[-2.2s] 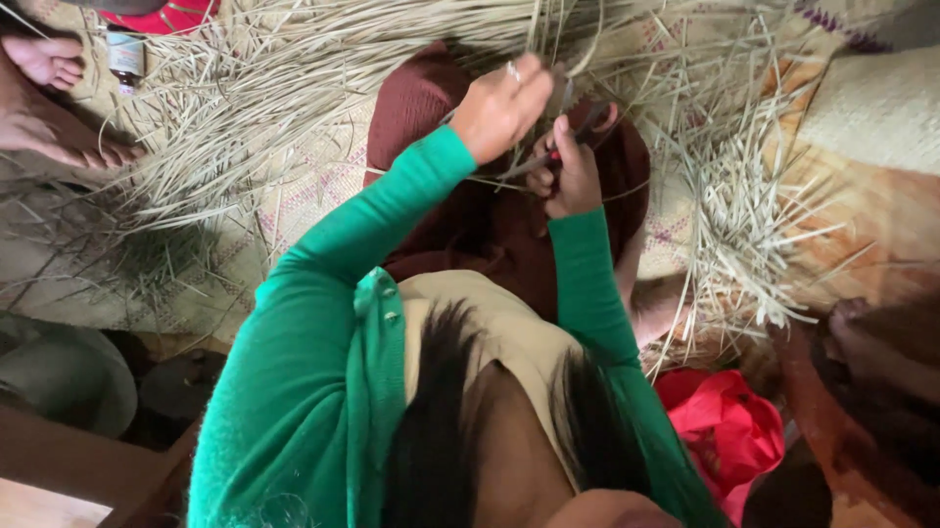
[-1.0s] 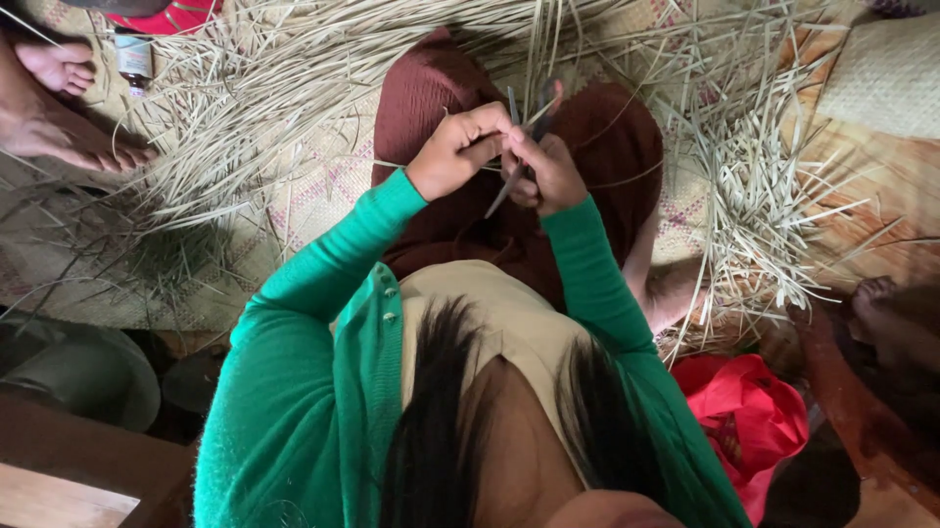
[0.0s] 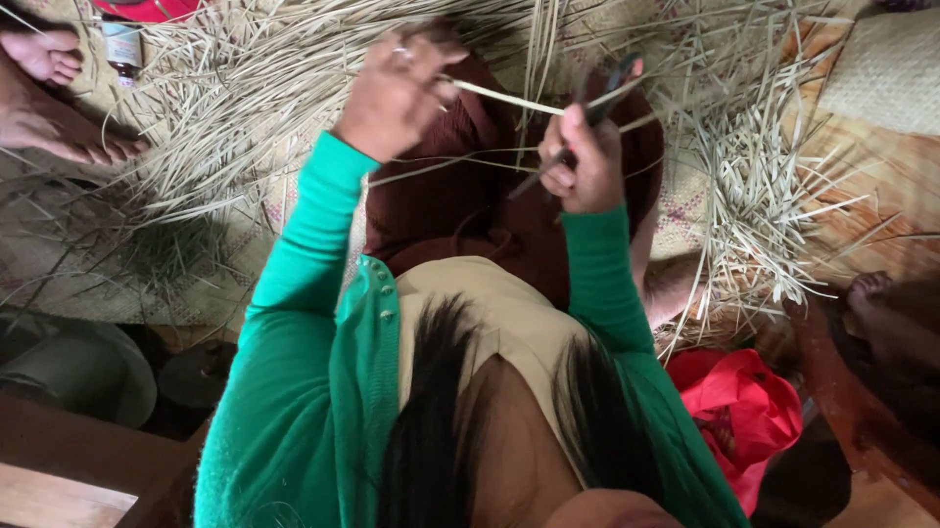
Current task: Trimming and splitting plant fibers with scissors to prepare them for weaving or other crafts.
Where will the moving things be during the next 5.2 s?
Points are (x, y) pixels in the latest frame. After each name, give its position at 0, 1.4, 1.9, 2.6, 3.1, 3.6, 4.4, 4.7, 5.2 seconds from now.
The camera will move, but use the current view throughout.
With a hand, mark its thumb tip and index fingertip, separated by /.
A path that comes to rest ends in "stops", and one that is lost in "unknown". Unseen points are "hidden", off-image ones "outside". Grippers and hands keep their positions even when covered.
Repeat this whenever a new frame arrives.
black and red scissors: (567, 150) (603, 149) (551, 146) (535, 155) (560, 154) (606, 156) (533, 152) (566, 141) (575, 125)
pale plant fiber strand: (514, 100) (458, 70) (406, 43) (477, 97) (479, 93) (463, 84) (383, 83) stops
left hand: (450, 91)/(462, 67) (302, 26)/(312, 32) (384, 28)/outside (499, 113)/(500, 111) (398, 72)/(397, 65) (305, 58)/(295, 66) (477, 202)/(496, 197) (505, 73)/(515, 72) (528, 48)/(521, 47)
right hand: (574, 116)/(565, 137) (625, 116)/(604, 144) (536, 142)/(538, 156) (536, 121)/(520, 135) (578, 118)/(560, 148) (648, 120)/(620, 157) (533, 121)/(524, 148) (588, 104)/(569, 136) (588, 92)/(566, 128)

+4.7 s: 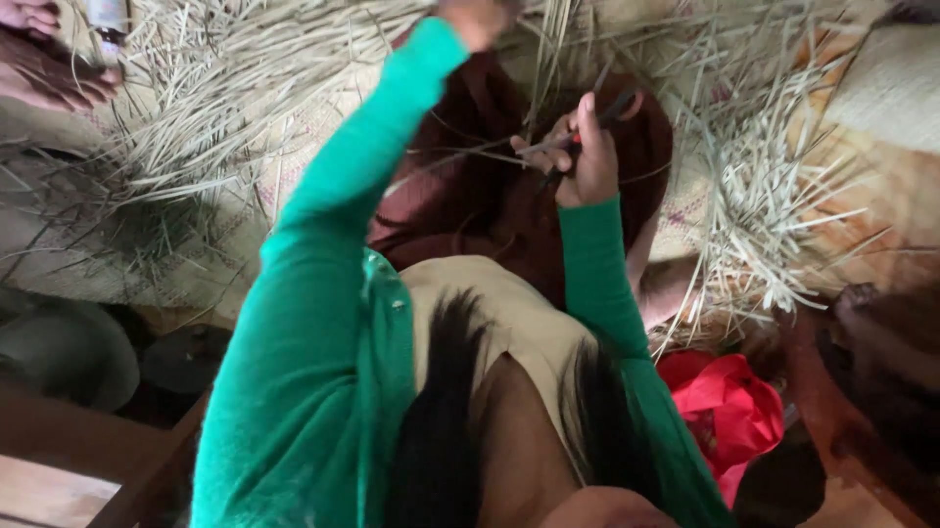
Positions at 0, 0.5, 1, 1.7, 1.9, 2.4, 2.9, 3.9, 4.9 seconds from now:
black and red scissors: (576, 138) (585, 122) (587, 123) (588, 126) (588, 124) (579, 124) (560, 131) (535, 159) (544, 149)
pale plant fiber strand: hidden outside outside outside outside (558, 12) (541, 109) (526, 128) (542, 126)
left hand: (515, 63)/(524, 63) (539, 39)/(531, 38) (537, 32)/(520, 6) (544, 23)/(540, 21) (555, 10)/outside outside (517, 124)/(522, 115) (508, 130)/(519, 128) (527, 140)/(535, 119)
right hand: (601, 102)/(578, 133) (601, 90)/(577, 125) (613, 89)/(591, 115) (612, 92)/(588, 114) (610, 93)/(590, 114) (602, 93)/(577, 113) (571, 97)/(559, 115) (539, 120)/(522, 142) (542, 129)/(529, 132)

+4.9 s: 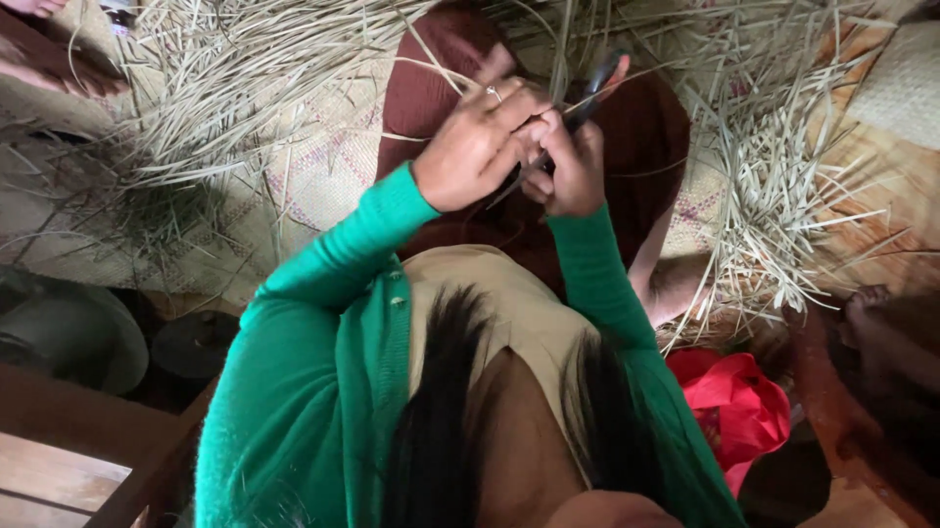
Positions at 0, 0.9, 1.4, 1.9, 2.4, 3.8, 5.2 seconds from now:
black and red scissors: (552, 141) (555, 154) (587, 152) (543, 147) (549, 150) (563, 147) (535, 153)
pale plant fiber strand: (551, 117) (515, 107) (485, 87) (527, 120) (525, 107) hidden (519, 121)
left hand: (536, 133)/(545, 111) (450, 94)/(452, 98) (386, 68)/(377, 61) (523, 127)/(530, 127) (473, 98)/(477, 103) (349, 34)/(360, 9) (502, 125)/(504, 132)
right hand: (551, 121)/(538, 124) (562, 118)/(553, 148) (603, 112)/(587, 142) (544, 119)/(534, 142) (557, 112)/(547, 147) (589, 103)/(567, 144) (535, 121)/(531, 150)

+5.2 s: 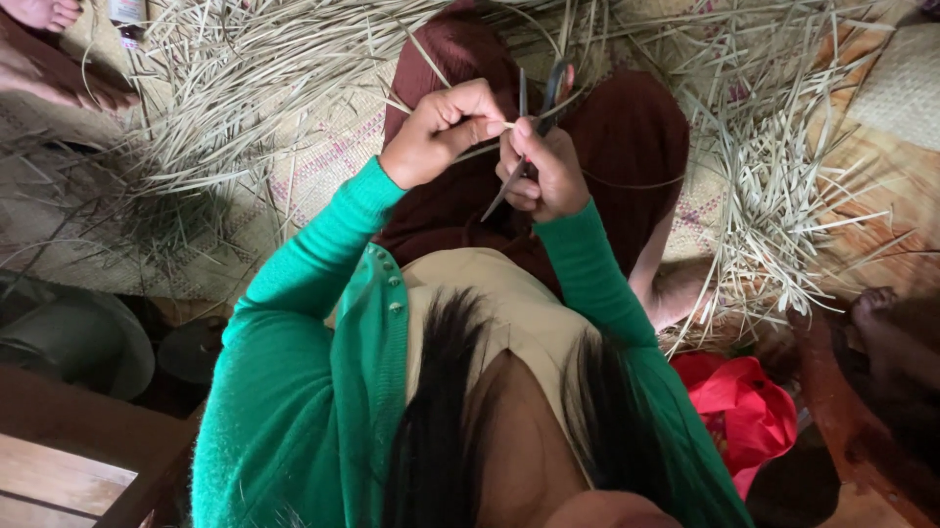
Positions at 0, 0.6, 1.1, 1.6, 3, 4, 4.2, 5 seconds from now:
black and red scissors: (527, 155) (576, 152) (681, 160) (535, 160) (566, 128) (735, 150) (653, 142) (538, 135)
pale plant fiber strand: (511, 125) (480, 90) hidden hidden (478, 91) (698, 83) (615, 92) (529, 92)
left hand: (494, 129)/(496, 136) (372, 66)/(373, 76) (177, 6)/outside unknown
right hand: (526, 125)/(523, 153) (588, 122)/(576, 148) (735, 119)/(693, 155) (544, 122)/(534, 149) (557, 117)/(575, 102) (703, 128)/(725, 138) (614, 133)/(631, 137) (539, 113)/(539, 111)

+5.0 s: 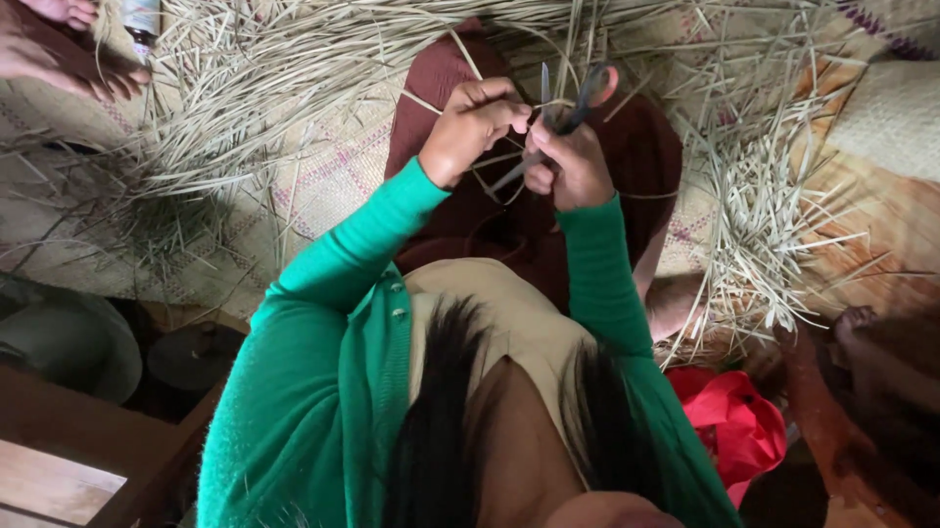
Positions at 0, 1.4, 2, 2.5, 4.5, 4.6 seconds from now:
black and red scissors: (543, 150) (548, 144) (554, 159) (565, 167) (574, 144) (552, 138)
pale plant fiber strand: (536, 109) (538, 117) (533, 125) (532, 130) hidden (538, 16)
left hand: (513, 114)/(525, 117) (526, 120)/(529, 125) (503, 125)/(515, 131) (486, 129)/(496, 136) (431, 48)/(452, 33) (473, 67)/(500, 54)
right hand: (545, 129)/(545, 127) (548, 115)/(541, 127) (560, 122)/(554, 159) (575, 132)/(567, 168) (592, 117)/(588, 130) (560, 102)/(551, 117)

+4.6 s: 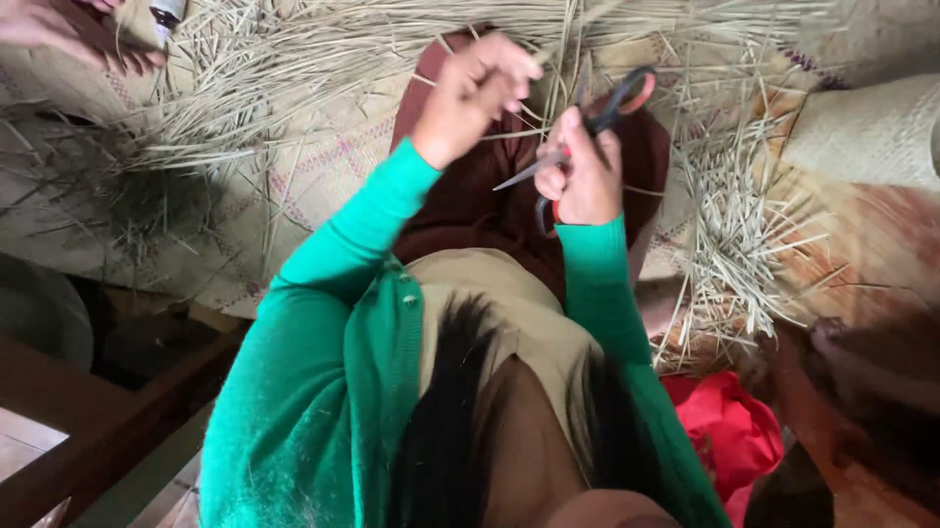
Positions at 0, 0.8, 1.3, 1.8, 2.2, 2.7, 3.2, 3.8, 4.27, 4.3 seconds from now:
black and red scissors: (567, 151) (558, 156) (559, 162) (561, 169) (600, 155) (567, 155) (593, 141) (571, 145) stops
pale plant fiber strand: (566, 37) (591, 119) (576, 122) (549, 132) (567, 117) (562, 124) (582, 124) (543, 102) (536, 107) (535, 107)
left hand: (500, 78)/(528, 68) (540, 129)/(548, 116) (538, 135)/(545, 134) (528, 129)/(528, 133) (515, 108)/(523, 106) (532, 136)/(543, 120) (527, 148)/(546, 141) (538, 102)/(545, 98) (525, 98)/(532, 96) (524, 97)/(531, 95)
right hand: (578, 118)/(567, 131) (563, 121)/(551, 149) (555, 138)/(549, 151) (562, 138)/(557, 160) (619, 124)/(598, 150) (584, 119)/(561, 151) (613, 109)/(596, 120) (550, 132)/(551, 126) (550, 140)/(552, 136) (549, 140)/(551, 137)

